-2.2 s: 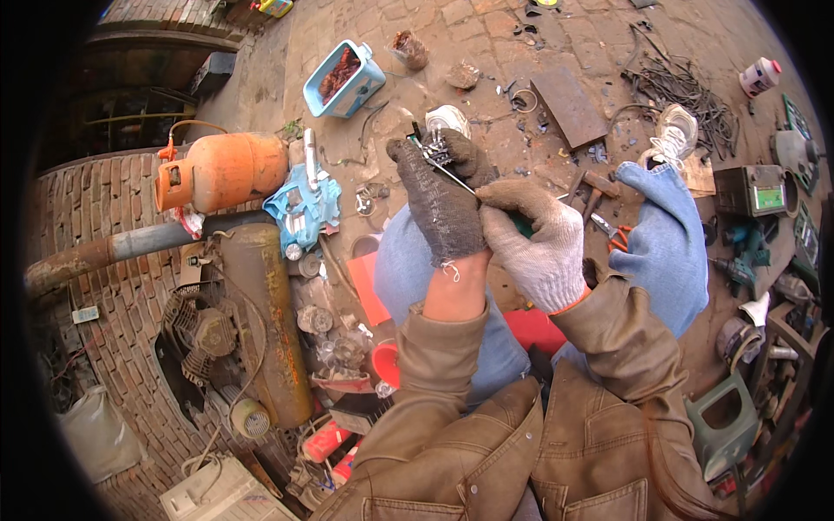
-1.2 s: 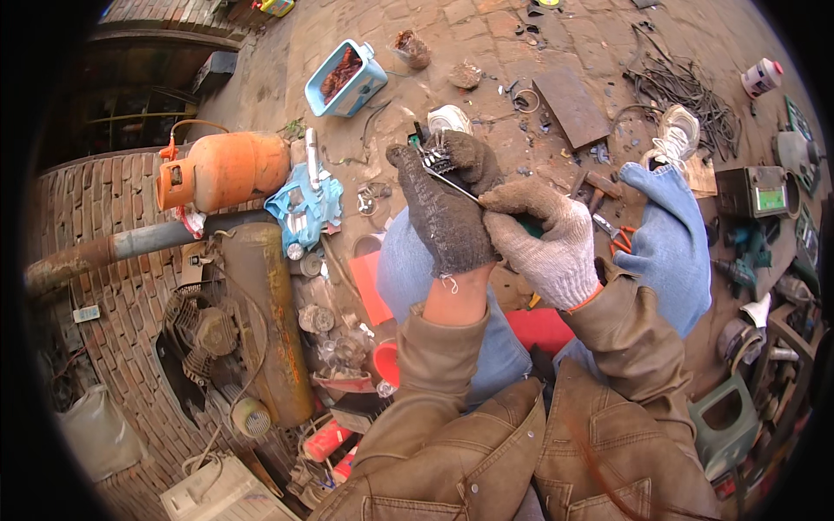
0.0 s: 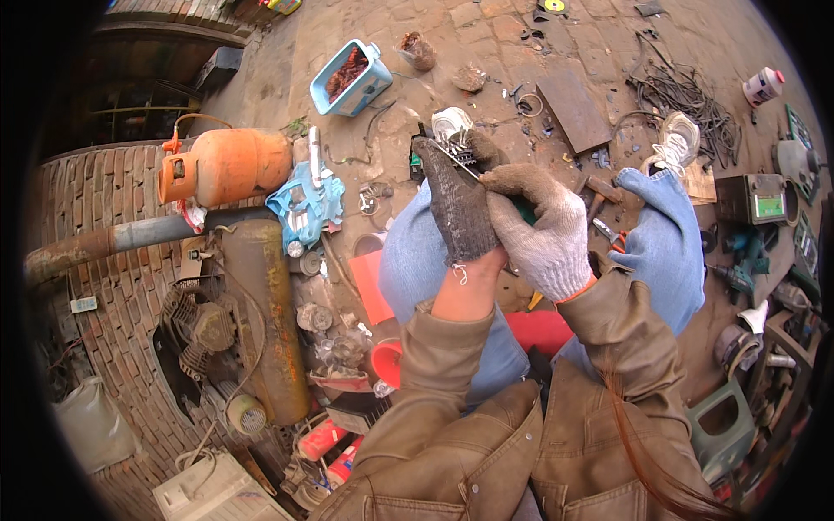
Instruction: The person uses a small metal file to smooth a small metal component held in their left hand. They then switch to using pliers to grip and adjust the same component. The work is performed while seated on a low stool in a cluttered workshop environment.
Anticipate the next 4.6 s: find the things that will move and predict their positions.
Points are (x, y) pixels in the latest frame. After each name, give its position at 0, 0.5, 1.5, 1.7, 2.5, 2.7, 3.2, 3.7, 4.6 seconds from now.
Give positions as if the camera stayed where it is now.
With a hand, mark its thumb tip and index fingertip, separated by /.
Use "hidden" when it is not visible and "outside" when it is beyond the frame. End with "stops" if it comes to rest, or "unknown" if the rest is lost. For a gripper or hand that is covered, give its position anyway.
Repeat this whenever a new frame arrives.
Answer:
small black component with metal pins: (455, 150) (435, 151) (365, 192) (384, 187) (440, 219) (430, 252) (414, 298) (410, 318) (428, 362)
small thin metal file: (463, 165) (542, 161) (573, 228) stops
pliers with yellow and green handles: (536, 297) (536, 297) (550, 265) (547, 278) (537, 324) (527, 351) (518, 361) (519, 368) (545, 380)
left hand: (420, 143)/(472, 144) (397, 138)/(456, 147) (344, 175)/(379, 148) (335, 170)/(394, 159) (400, 212)/(463, 203) (395, 259)/(452, 238) (413, 322)/(436, 271) (434, 348)/(428, 298) (422, 384)/(450, 337)
right hand: (493, 200)/(490, 180) (546, 182)/(552, 165) (540, 283)/(558, 278) (543, 288)/(559, 294) (528, 325)/(522, 304) (519, 360)/(528, 335) (542, 367)/(548, 346) (576, 367)/(585, 355) (573, 396)/(590, 375)

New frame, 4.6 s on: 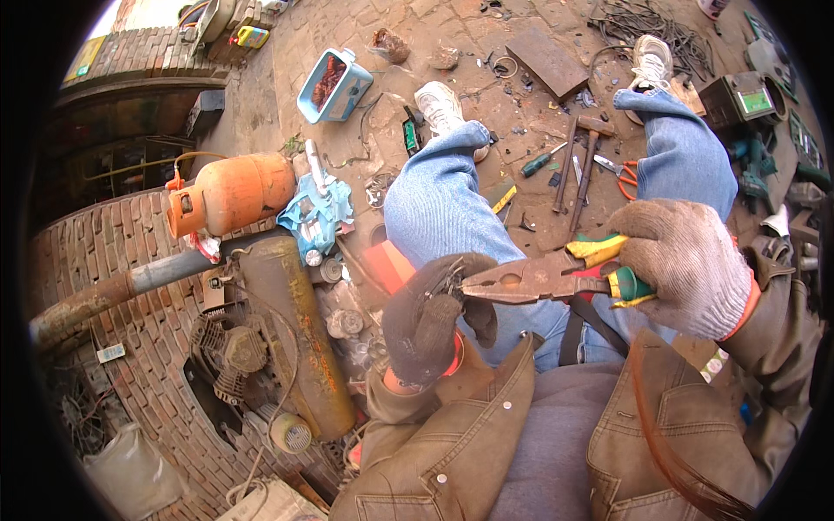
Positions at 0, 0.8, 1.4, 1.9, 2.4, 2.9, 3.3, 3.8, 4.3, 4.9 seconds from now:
small black component with metal pins: (452, 281) (443, 271) (441, 266) (452, 283) (440, 244) (442, 270) (444, 260) (469, 208) (490, 164) (442, 163)
pliers with yellow and green handles: (581, 271) (567, 248) (558, 252) (575, 275) (621, 208) (536, 216) (497, 203) (485, 62) (412, 63) (507, 63)
left hand: (450, 300)/(471, 255) (461, 292)/(466, 236) (465, 279)/(466, 242) (449, 291)/(478, 260) (421, 239)/(469, 227) (406, 263)/(472, 254) (410, 259)/(471, 240) (524, 205)/(521, 163) (497, 191)/(478, 147) (443, 173)/(439, 140)
right hand: (618, 295)/(628, 262) (614, 264)/(617, 227) (620, 257)/(622, 232) (606, 295)/(605, 258) (624, 243)/(619, 213) (516, 267)/(514, 255) (482, 257)/(480, 256) (479, 93)/(486, 91) (410, 78)/(422, 73) (494, 87)/(497, 84)

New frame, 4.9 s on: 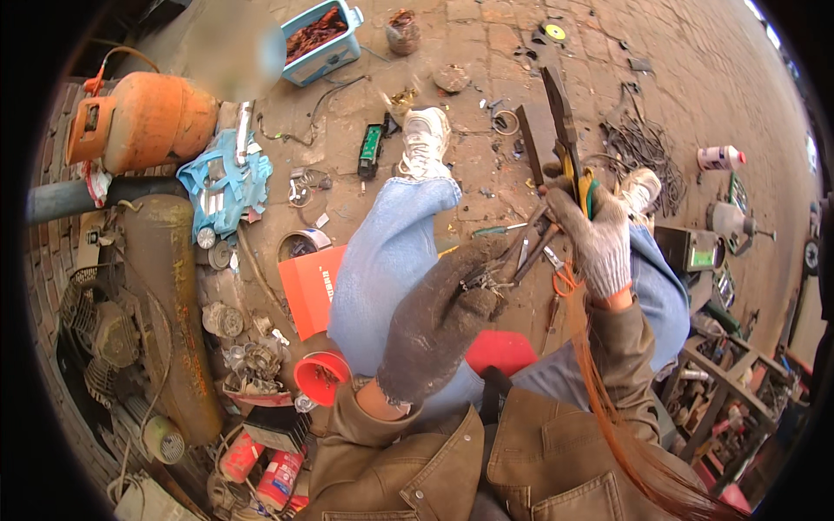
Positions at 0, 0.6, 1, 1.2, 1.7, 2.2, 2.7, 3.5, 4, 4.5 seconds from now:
small black component with metal pins: (485, 280) (532, 380) (541, 388) (523, 373) (499, 357) (506, 378) (508, 378) (511, 377) (517, 379) hidden
pliers with yellow and green handles: (577, 180) (588, 393) (592, 390) (588, 387) (571, 379) (574, 384) (565, 369) (570, 386) (571, 387) (560, 371)
left hand: (486, 297)/(486, 244) (544, 403)/(537, 341) (559, 411)/(547, 356) (533, 391)/(527, 346) (498, 364)/(505, 335) (511, 386)/(516, 353) (498, 370)/(515, 342) (496, 380)/(521, 363) (503, 379)/(533, 365) (489, 368)/(512, 356)
right hand: (551, 196)/(548, 188) (577, 415)/(591, 397) (592, 412)/(607, 399) (595, 409)/(609, 399) (594, 398)/(602, 393) (579, 402)/(594, 388) (584, 388)/(594, 378) (575, 407)/(587, 381) (569, 410)/(586, 383) (566, 397)/(583, 377)

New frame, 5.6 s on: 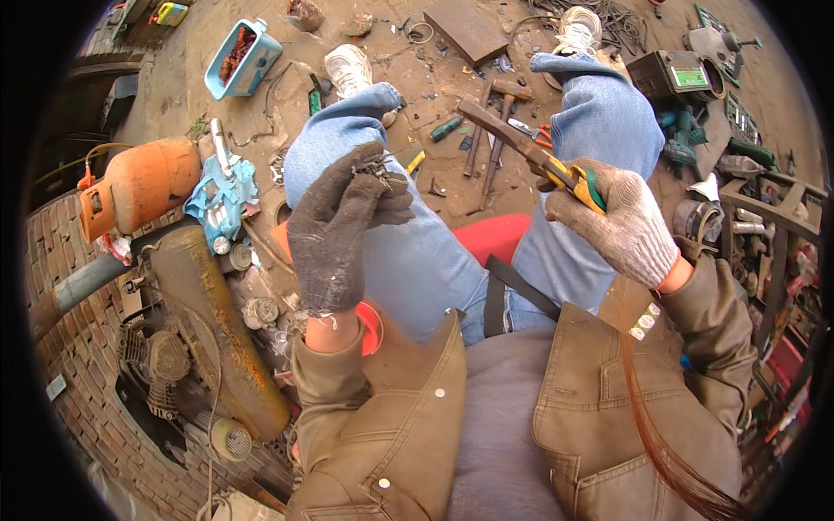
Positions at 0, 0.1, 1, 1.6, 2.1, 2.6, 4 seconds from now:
small black component with metal pins: (373, 171) (389, 177) hidden hidden (313, 34) (310, 37) (300, 45)
pliers with yellow and green handles: (550, 167) (550, 160) (455, 74) (380, 77) (351, 82) (353, 87) (349, 97)
left hand: (368, 178)/(375, 153) (380, 174)/(391, 153) (421, 14)/(440, 22) (329, 23)/(347, 19) (290, 46)/(310, 37) (289, 63)/(309, 50) (266, 84)/(293, 63)
right hand: (555, 208)/(554, 198) (542, 192)/(541, 197) (450, 101)/(447, 110) (500, 202)/(507, 200) (485, 203)/(486, 195) (487, 205)/(487, 197) (487, 205)/(492, 196)

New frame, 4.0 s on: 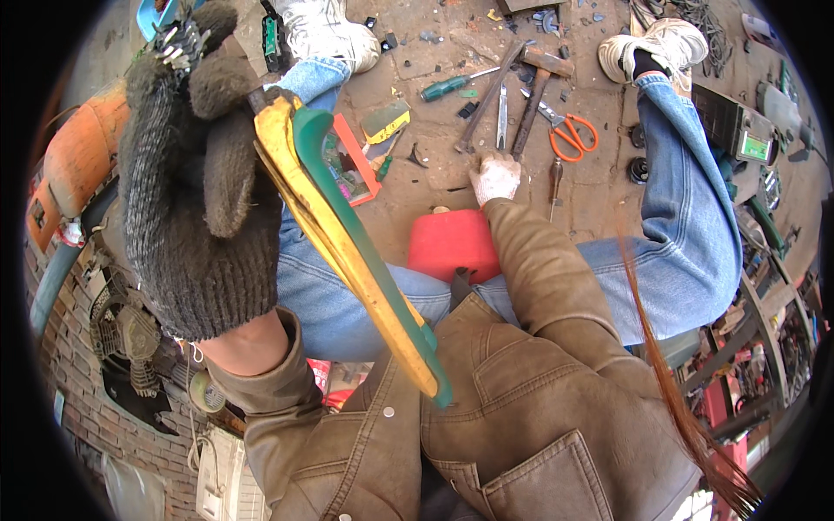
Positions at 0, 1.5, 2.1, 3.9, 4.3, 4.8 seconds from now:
small black component with metal pins: (180, 44) (277, 111) (190, 120) (424, 309) (390, 316) (365, 377)
pliers with yellow and green handles: (284, 134) (316, 217) (244, 204) (525, 310) (502, 336) (492, 345)
left hand: (134, 161)/(170, 89) (226, 133)/(295, 89) (164, 154)/(215, 97) (382, 335)/(414, 275) (363, 340)/(372, 291) (340, 394)/(343, 364)
right hand: (473, 170)/(482, 160) outside (387, 27)/(400, 23) (503, 339)/(500, 308) (486, 369)/(492, 348) (479, 366)/(491, 354)

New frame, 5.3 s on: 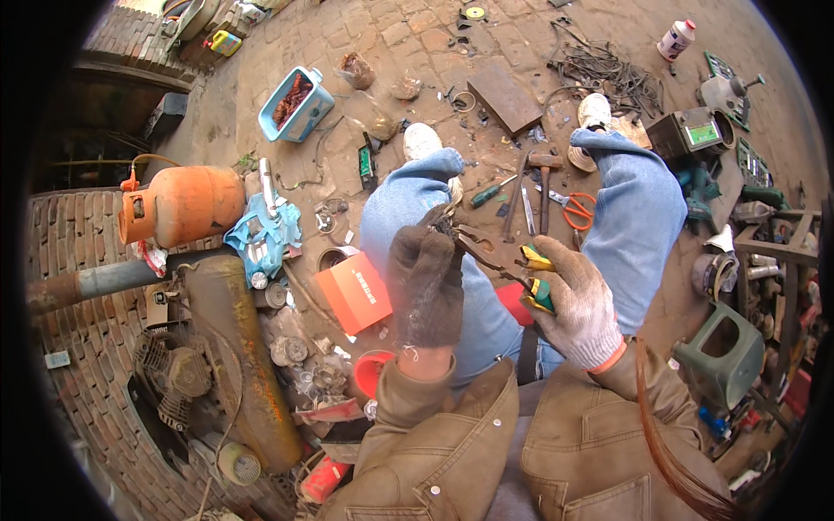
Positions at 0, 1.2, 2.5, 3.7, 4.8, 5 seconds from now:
small black component with metal pins: (443, 224) (390, 309) (394, 297) stops
pliers with yellow and green handles: (524, 274) (498, 351) (494, 334) (500, 346) stops
left hand: (430, 242)/(431, 237) (298, 278)/(397, 298) (310, 255)/(400, 288) (310, 266)/(407, 288) (313, 260)/(402, 277) (313, 257)/(402, 284)
right hand: (531, 304)/(540, 273) (512, 385)/(511, 355) (517, 369)/(519, 336) (513, 385)/(530, 372) (514, 377)/(522, 357) (515, 374)/(520, 359)

